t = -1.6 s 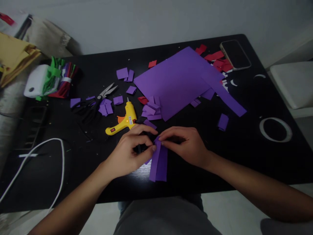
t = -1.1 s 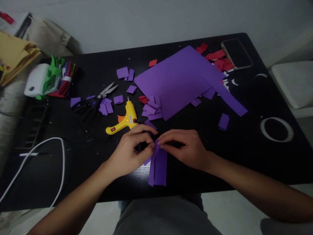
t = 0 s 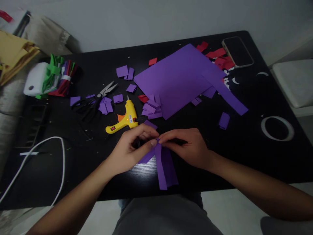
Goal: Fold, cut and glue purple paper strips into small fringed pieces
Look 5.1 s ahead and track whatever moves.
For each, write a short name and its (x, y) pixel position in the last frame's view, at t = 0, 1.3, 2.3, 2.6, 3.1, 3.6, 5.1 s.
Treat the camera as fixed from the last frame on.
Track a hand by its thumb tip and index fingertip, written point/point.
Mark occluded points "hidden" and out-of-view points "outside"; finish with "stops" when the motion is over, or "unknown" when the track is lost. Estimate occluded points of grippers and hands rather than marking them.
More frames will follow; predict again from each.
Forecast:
left hand: (157, 141)/(159, 137) (157, 141)/(159, 138) (153, 152)/(161, 145) (155, 150)/(160, 144) (155, 149)/(159, 143) (154, 148)/(160, 145) (154, 149)/(157, 146)
right hand: (160, 143)/(158, 144) (160, 143)/(158, 142) (162, 143)/(160, 139) (161, 144)/(160, 138) (161, 144)/(160, 140) (159, 143)/(159, 138) (160, 146)/(158, 142)

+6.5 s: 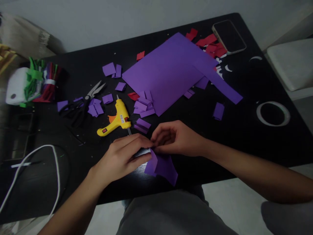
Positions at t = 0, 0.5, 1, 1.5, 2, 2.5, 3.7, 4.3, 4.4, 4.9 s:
creased purple paper strip: (160, 165) (153, 154) (151, 145) (153, 146) (151, 138) (149, 143) (150, 136) stops
left hand: (151, 153)/(153, 148) (148, 149)/(148, 144) (144, 143)/(144, 138) (144, 144)/(144, 143) (148, 142)/(144, 133) (134, 144)/(144, 145) (153, 136)/(143, 146) stops
right hand: (153, 153)/(153, 143) (154, 139)/(151, 136) (157, 144)/(153, 138) (155, 146)/(154, 141) (153, 143)/(156, 133) (154, 135)/(156, 142) (149, 141)/(153, 142) (149, 142)/(153, 144) stops

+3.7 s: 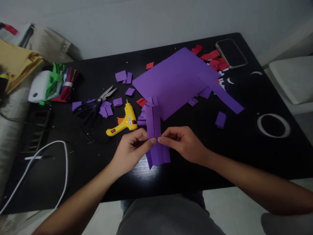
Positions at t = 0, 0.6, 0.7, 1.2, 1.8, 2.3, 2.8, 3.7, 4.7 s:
creased purple paper strip: (156, 138) (156, 139) (157, 138) (156, 138) (156, 137) (157, 134) (156, 134) (164, 131) (149, 142)
left hand: (159, 138)/(149, 148) (157, 138)/(148, 147) (159, 139)/(149, 146) (157, 138)/(149, 146) (156, 138)/(151, 143) (148, 127)/(146, 141) (151, 135)/(149, 140) (147, 136)/(144, 141) (152, 136)/(149, 142)
right hand: (155, 143)/(159, 144) (155, 144)/(158, 146) (155, 144)/(159, 146) (155, 143)/(160, 147) (155, 144)/(162, 146) (156, 138)/(162, 142) (155, 140)/(161, 142) (158, 137)/(158, 134) (158, 145)/(161, 147)

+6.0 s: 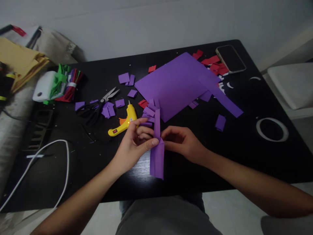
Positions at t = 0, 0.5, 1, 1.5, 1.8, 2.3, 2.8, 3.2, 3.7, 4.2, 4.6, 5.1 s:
creased purple paper strip: (158, 144) (151, 142) (155, 142) (158, 145) (157, 147) (155, 148) (157, 153) (157, 153) (157, 139) (157, 137) (156, 146) (156, 147)
left hand: (158, 139)/(149, 122) (145, 132)/(151, 141) (150, 134)/(149, 131) (146, 134)/(148, 136) (147, 139)/(151, 135) (153, 136)/(150, 138) (158, 144)/(156, 146) (148, 133)/(142, 143) (159, 149)/(156, 135) (156, 140)/(153, 134) (157, 146)/(155, 137) (155, 145)/(156, 142)
right hand: (159, 145)/(160, 141) (160, 141)/(163, 140) (160, 141)/(161, 136) (160, 136)/(160, 140) (156, 144)/(157, 146) (157, 145)/(157, 148) (157, 150)/(157, 152) (157, 150)/(158, 152) (159, 138)/(160, 137) (157, 148)/(161, 128) (160, 140)/(162, 134) (160, 143)/(157, 139)

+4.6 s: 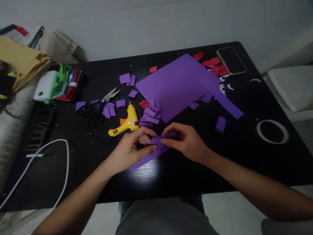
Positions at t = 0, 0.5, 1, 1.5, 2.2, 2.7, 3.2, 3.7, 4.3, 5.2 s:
creased purple paper strip: (156, 146) (156, 148) (154, 148) (156, 148) (157, 152) (156, 151) (154, 146) (158, 138) (161, 151) (158, 149)
left hand: (157, 147)/(156, 138) (156, 146)/(156, 142) (150, 145)/(156, 145) (153, 146)/(156, 146) (153, 151)/(154, 154) (152, 148)/(151, 154) (151, 142)/(148, 148) (157, 137)/(152, 141) (157, 141)/(154, 139) (156, 142)/(156, 135)
right hand: (160, 141)/(163, 135) (160, 143)/(157, 139) (159, 143)/(158, 139) (158, 144)/(156, 143) (158, 149)/(157, 149) (158, 142)/(161, 143) (170, 120)/(171, 126) (158, 144)/(160, 138) (159, 142)/(162, 137) (159, 143)/(160, 134)

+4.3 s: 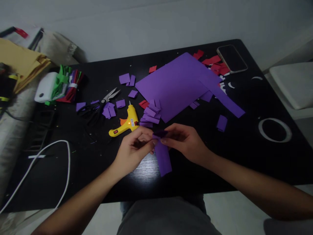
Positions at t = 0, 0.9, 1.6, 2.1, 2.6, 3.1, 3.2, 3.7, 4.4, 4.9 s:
right hand: (159, 142)/(162, 137) (159, 143)/(161, 134) (160, 142)/(158, 141) (160, 142)/(158, 141) (159, 144)/(157, 143) (160, 140)/(159, 140) (160, 140)/(159, 140) (160, 143)/(161, 142) (159, 139)/(161, 140) (161, 144)/(158, 136)

